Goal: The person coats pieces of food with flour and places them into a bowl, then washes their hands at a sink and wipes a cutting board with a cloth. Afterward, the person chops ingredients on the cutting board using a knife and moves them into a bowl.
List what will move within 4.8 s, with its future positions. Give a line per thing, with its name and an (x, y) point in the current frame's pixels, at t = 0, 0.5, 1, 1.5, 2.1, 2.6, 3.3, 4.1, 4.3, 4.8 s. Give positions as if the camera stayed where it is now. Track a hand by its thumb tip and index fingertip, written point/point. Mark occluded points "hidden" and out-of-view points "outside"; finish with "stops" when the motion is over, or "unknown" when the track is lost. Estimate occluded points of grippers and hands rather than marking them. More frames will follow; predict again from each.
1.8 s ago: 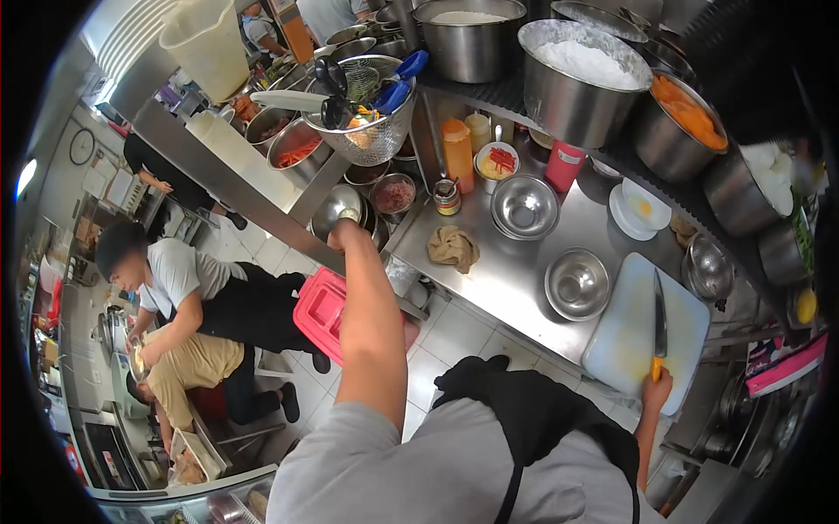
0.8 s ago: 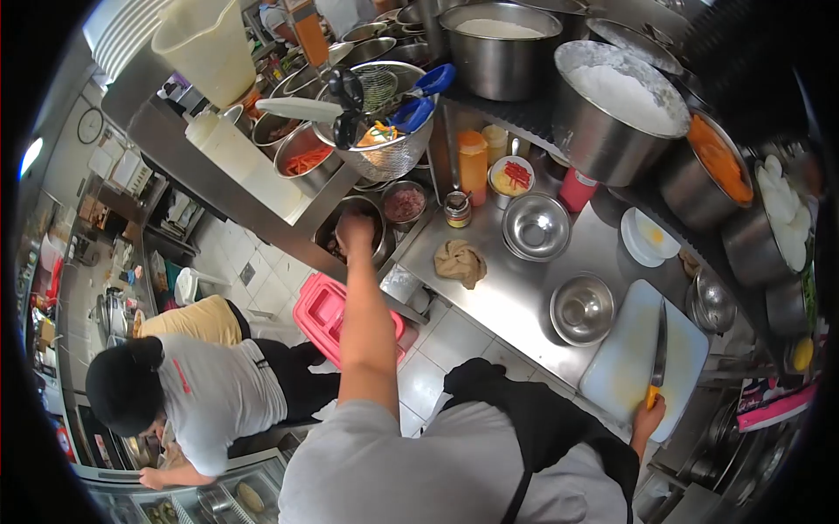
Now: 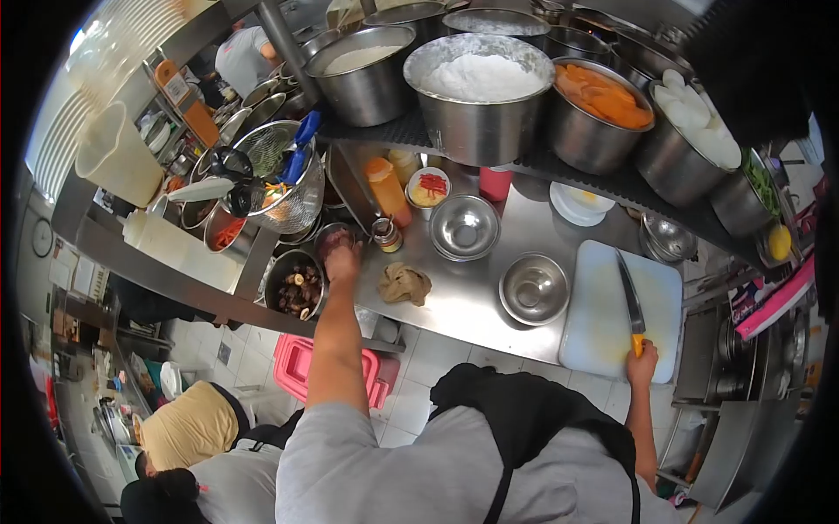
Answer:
chef's knife with orange handle: (633, 304) (633, 303) (631, 305) (633, 307) (634, 304) (634, 301) (633, 302) (661, 367) (656, 391) (648, 381)
handful of raw pink meat: hidden (340, 243) (345, 232) (534, 300) stops
dark brown mushroom: hidden hidden hidden hidden hidden hidden (300, 271) (637, 349) (644, 347) (644, 350)
left hand: (361, 243)/(342, 237) (361, 244)/(349, 251) (333, 216)/(342, 222) (528, 271)/(528, 268) (306, 271)/(301, 273) (318, 279)/(308, 283) (304, 267)/(299, 262) (643, 359)/(643, 347) (648, 344)/(651, 335) (647, 350)/(647, 345)
right hand: (635, 352)/(644, 341) (634, 352)/(644, 341) (634, 352)/(644, 341) (635, 352)/(645, 341) (635, 350)/(643, 340) (635, 350)/(644, 340) (635, 351)/(644, 340) (655, 383)/(651, 385) (650, 408)/(646, 407) (646, 398)/(640, 399)

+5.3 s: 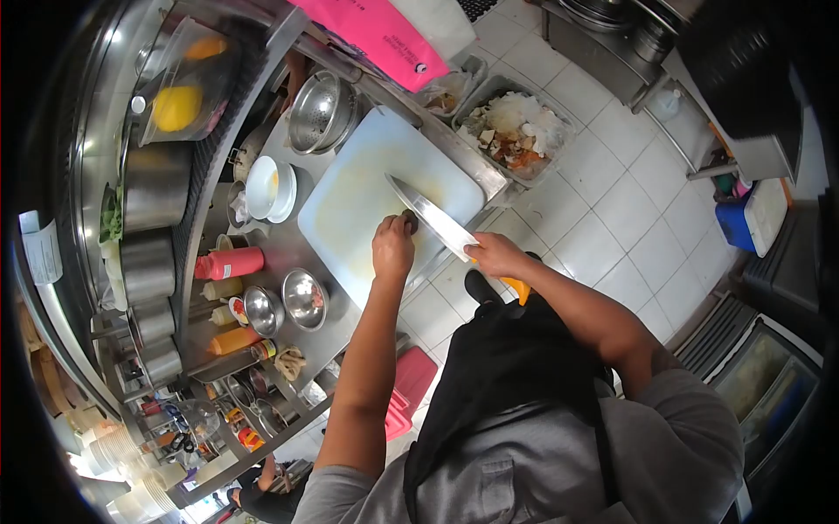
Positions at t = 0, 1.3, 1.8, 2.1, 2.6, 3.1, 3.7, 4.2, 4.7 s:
chef's knife with orange handle: (454, 236) (452, 246) (446, 243) (444, 244) (440, 249) (430, 241) (437, 248) (439, 236) (437, 218)
left hand: (407, 226)/(405, 220) (404, 229)/(404, 226) (401, 230)/(402, 228) (399, 228)/(401, 228) (394, 229)/(395, 226) (373, 257)/(370, 252) (403, 248)/(395, 228) (401, 234)/(391, 223) (409, 229)/(392, 217)
right hand: (469, 251)/(477, 255) (463, 255)/(474, 263) (459, 256)/(468, 258) (457, 258)/(467, 255) (450, 258)/(459, 256) (465, 257)/(466, 251) (453, 260)/(459, 254) (456, 243)/(466, 236) (476, 238)/(476, 227)

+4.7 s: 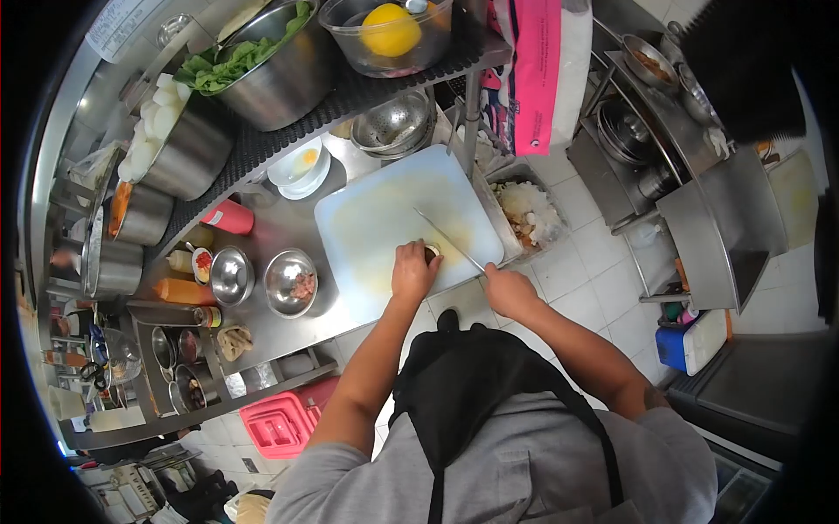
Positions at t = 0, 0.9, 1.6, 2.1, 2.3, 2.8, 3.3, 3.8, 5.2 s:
chef's knife with orange handle: (468, 258) (428, 248) (428, 254) (427, 256) (423, 256) (421, 257) (421, 261) stops
left hand: (436, 259)/(425, 243) (424, 257)/(422, 253) (420, 259)/(418, 257) (420, 263)/(417, 259) (419, 267)/(418, 259) (418, 267)/(416, 261) (419, 270)/(417, 265) (417, 270)/(416, 268) (411, 272)/(419, 260)
right hand: (496, 285)/(496, 277) (453, 262)/(455, 258) (451, 272)/(453, 269) (448, 274)/(451, 271) (446, 274)/(449, 270) (444, 276)/(447, 271) (446, 283)/(448, 278) (444, 282)/(448, 276) (447, 276)/(456, 268)

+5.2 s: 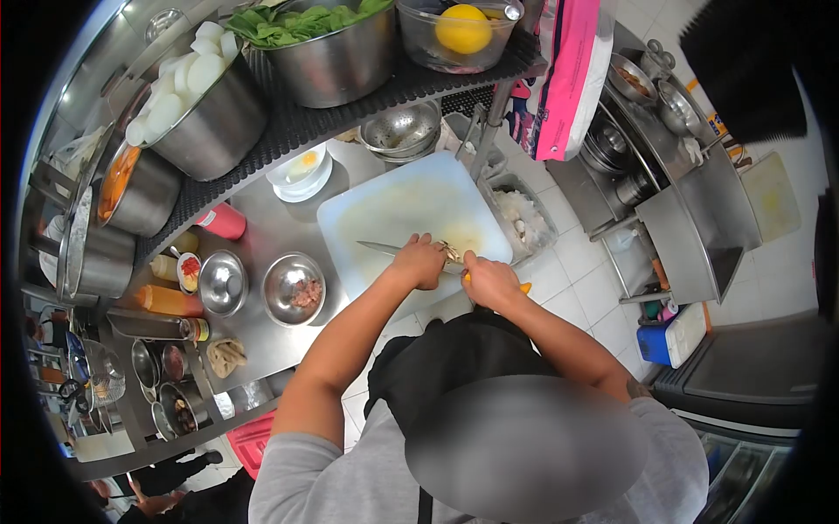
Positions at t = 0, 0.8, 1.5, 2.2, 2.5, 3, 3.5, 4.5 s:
chef's knife with orange handle: (446, 266) (500, 235) (479, 255) (459, 259) (451, 251) (446, 249) (443, 248) (438, 248)
left hand: (429, 273)/(435, 262) (454, 276)/(459, 253) (448, 269)/(439, 245) (445, 262)/(441, 249) (443, 262)/(440, 254) (442, 260)/(439, 259) (442, 261)/(439, 255) (436, 264)/(436, 258)
right hand: (468, 276)/(475, 267) (506, 267)/(515, 264) (492, 278)/(500, 275) (477, 282)/(486, 280) (469, 271)/(473, 268) (463, 268)/(465, 265) (461, 272)/(461, 268) (457, 273)/(459, 270)

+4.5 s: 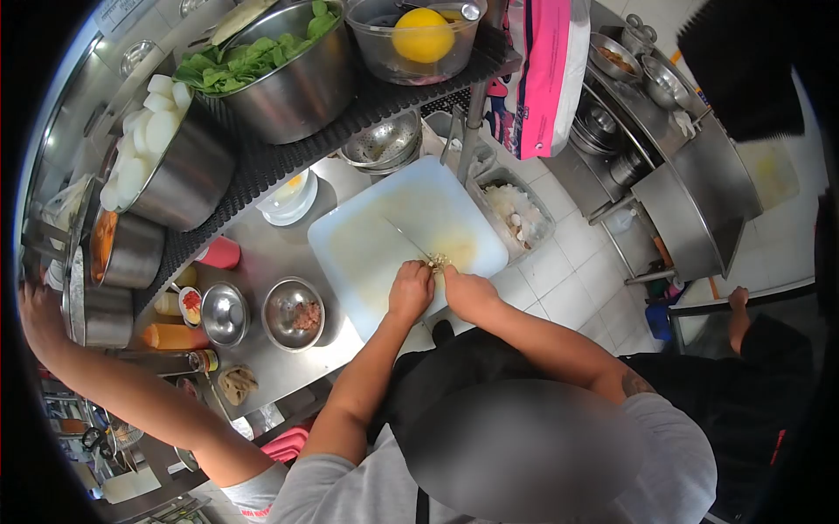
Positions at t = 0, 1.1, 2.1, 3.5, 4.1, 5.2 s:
chef's knife with orange handle: (430, 259) (422, 259) (421, 266) (417, 267) (417, 270) (417, 276)
left hand: (430, 276)/(430, 269) (429, 276)/(425, 275) (424, 278)/(422, 273) (419, 285)/(417, 282) stops
right hand: (452, 283)/(454, 279) (450, 286)/(451, 277) (446, 289)/(447, 282) (443, 288)/(444, 283) (444, 295)/(443, 286) (438, 297)/(438, 290)

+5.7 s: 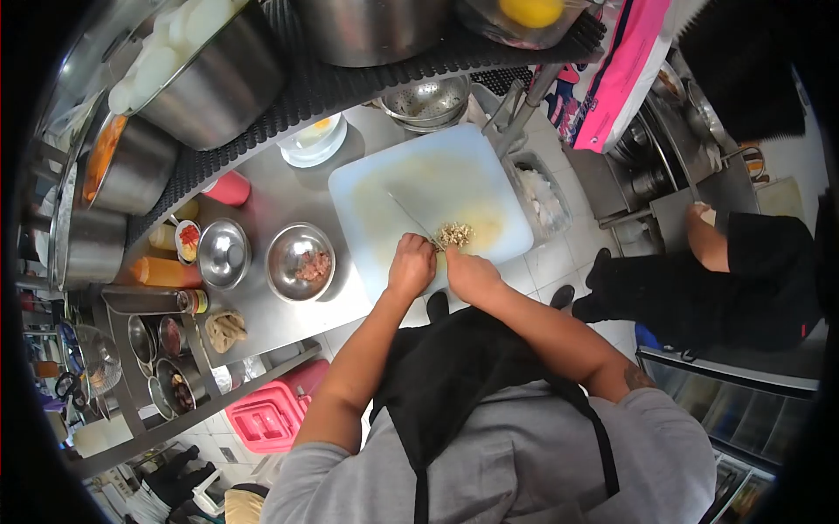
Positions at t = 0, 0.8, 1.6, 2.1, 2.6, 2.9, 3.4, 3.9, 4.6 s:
chef's knife with orange handle: (437, 242) (464, 224) (449, 230) (448, 230) (448, 230) (457, 233) (468, 249) (476, 221) (476, 219)
dark brown mushroom: (454, 236) (455, 236) (452, 238) (453, 237) (454, 240) (454, 240) (467, 231) (478, 233) (476, 230)
left hand: (431, 255)/(431, 252) (445, 236)/(438, 234) (436, 246)/(436, 235) (440, 251)/(441, 234) (435, 253)/(436, 242) (438, 248)/(439, 240) (457, 263)/(460, 245) (464, 253)/(462, 219) (469, 263)/(470, 230)
right hand: (456, 269)/(457, 262) (481, 248)/(486, 241) (466, 256)/(466, 246) (465, 253)/(465, 243) (463, 253)/(465, 244) (485, 248)/(486, 238) (489, 253)/(487, 241) (495, 237)/(495, 229) (489, 236)/(489, 229)

